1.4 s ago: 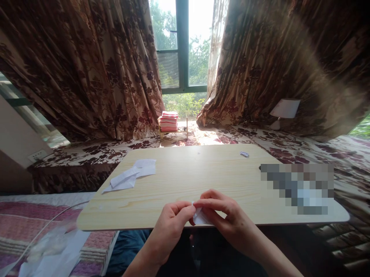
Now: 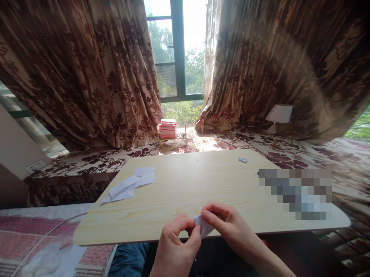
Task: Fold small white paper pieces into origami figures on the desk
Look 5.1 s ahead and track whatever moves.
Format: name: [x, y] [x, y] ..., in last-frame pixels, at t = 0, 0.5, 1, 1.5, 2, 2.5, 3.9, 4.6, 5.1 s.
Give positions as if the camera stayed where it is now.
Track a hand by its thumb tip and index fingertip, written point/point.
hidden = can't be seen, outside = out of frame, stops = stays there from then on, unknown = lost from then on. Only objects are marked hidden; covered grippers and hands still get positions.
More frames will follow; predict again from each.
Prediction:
small folded white origami paper: [203, 225] [205, 227] [200, 225] [201, 220] [199, 217] [199, 220] [199, 224] [198, 214] [202, 219]
left hand: [200, 224]/[203, 241] [202, 225]/[205, 235] [195, 214]/[199, 224] [192, 216]/[192, 235] [198, 210]/[200, 218] [196, 212]/[200, 228] [196, 209]/[204, 218] [194, 210]/[199, 214] [193, 217]/[200, 210]
right hand: [200, 212]/[203, 224] [203, 213]/[206, 226] [199, 210]/[202, 221] [211, 196]/[211, 210] [199, 210]/[198, 217] [202, 209]/[200, 211] [207, 215]/[196, 216] [203, 213]/[201, 216] [208, 217]/[209, 224]

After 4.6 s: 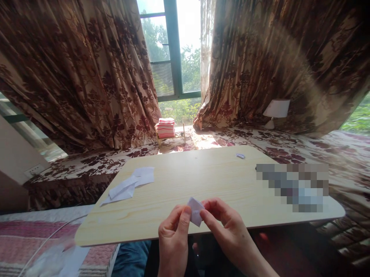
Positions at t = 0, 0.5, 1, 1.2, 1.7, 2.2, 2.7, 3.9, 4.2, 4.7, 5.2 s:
small folded white origami paper: [195, 212] [200, 216] [204, 219] [206, 218] [206, 216] [207, 218] [209, 220] [207, 215] [208, 214] [210, 222] [207, 231]
left hand: [191, 207]/[197, 212] [191, 215]/[197, 208] [198, 218]/[199, 218] [198, 215]/[199, 218] [204, 216]/[203, 215] [205, 216]/[207, 228] [205, 216]/[204, 230] [204, 210]/[203, 230] [208, 213]/[205, 231] [201, 212]/[200, 226] [196, 219]/[191, 236]
right hand: [200, 210]/[198, 213] [205, 214]/[207, 220] [207, 214]/[207, 219] [206, 215]/[206, 210] [210, 212]/[209, 207] [208, 211]/[206, 219] [206, 206]/[205, 219] [205, 202]/[207, 214] [207, 198]/[208, 210] [206, 205]/[210, 218] [197, 213]/[203, 223]

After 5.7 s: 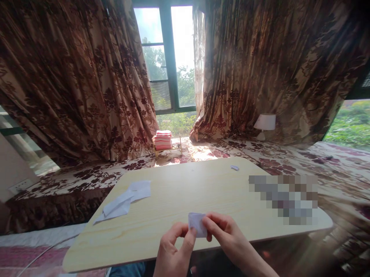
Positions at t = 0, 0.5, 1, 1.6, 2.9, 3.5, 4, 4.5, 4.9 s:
small folded white origami paper: [198, 225] [197, 230] [197, 237] [201, 245] [196, 226] [199, 232] [200, 235] [197, 236] [201, 240]
left hand: [193, 227]/[197, 240] [192, 224]/[196, 238] [191, 227]/[196, 247] [195, 233]/[205, 237] [189, 223]/[191, 225] [196, 223]/[201, 235] [195, 224]/[198, 242] [193, 224]/[196, 244] [198, 231]/[201, 243]
right hand: [202, 218]/[204, 236] [201, 224]/[196, 213] [200, 232]/[199, 236] [202, 233]/[204, 241] [205, 224]/[205, 243] [204, 229]/[208, 248] [203, 229]/[208, 248] [202, 228]/[209, 248] [199, 221]/[204, 236]

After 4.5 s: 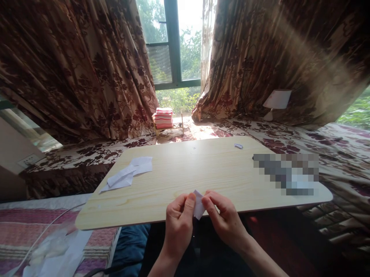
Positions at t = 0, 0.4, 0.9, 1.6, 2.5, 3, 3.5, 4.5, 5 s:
small folded white origami paper: [198, 205] [203, 208] [202, 209] [202, 207] outside outside outside outside [200, 204]
left hand: [195, 195]/[197, 212] [200, 201]/[202, 211] [197, 206]/[201, 217] [198, 205]/[202, 212] [182, 266]/outside [203, 268]/outside outside outside [200, 206]/[204, 219]
right hand: [204, 198]/[210, 215] [202, 192]/[205, 205] [206, 184]/[209, 195] [204, 200]/[205, 212] [228, 262]/outside [209, 276]/outside outside [227, 267]/outside [202, 201]/[208, 214]

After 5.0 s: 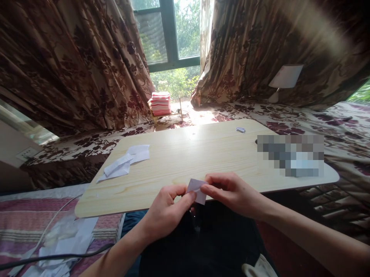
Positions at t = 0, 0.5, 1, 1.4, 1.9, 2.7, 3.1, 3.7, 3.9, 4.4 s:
small folded white origami paper: [197, 191] [186, 138] [185, 133] [190, 137] [188, 146] [190, 146] [190, 147] [190, 150] [186, 145] [186, 149]
left hand: [198, 193]/[202, 205] [187, 140]/[187, 152] [190, 135]/[191, 142] [183, 144]/[185, 149] [187, 141]/[188, 145] [188, 141]/[189, 150] [188, 143]/[187, 152] [186, 150]/[178, 155] [182, 142]/[180, 151] [185, 141]/[182, 151]
right hand: [199, 188]/[206, 200] [201, 134]/[201, 145] [187, 134]/[191, 143] [189, 138]/[193, 147] [190, 143]/[197, 149] [191, 142]/[200, 148] [190, 140]/[194, 146] [190, 139]/[196, 147] [192, 132]/[197, 143] [185, 144]/[189, 155]

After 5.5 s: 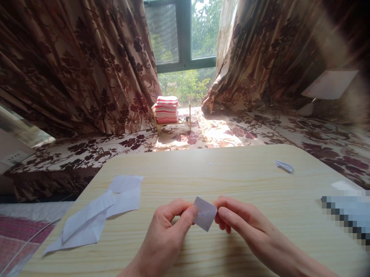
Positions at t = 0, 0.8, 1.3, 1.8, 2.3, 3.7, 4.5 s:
small folded white origami paper: [205, 213] [207, 222] [210, 217] [203, 211] [209, 219] [204, 221] [203, 218]
left hand: [198, 207]/[209, 218] [202, 209]/[213, 218] [204, 215]/[206, 237] [198, 212]/[202, 236] [202, 218]/[200, 242] [192, 209]/[191, 234] [191, 209]/[191, 230]
right hand: [216, 208]/[216, 227] [205, 228]/[208, 237] [212, 220]/[209, 217] [216, 222]/[205, 206] [216, 214]/[214, 193] [221, 221]/[214, 228] [220, 220]/[215, 221]

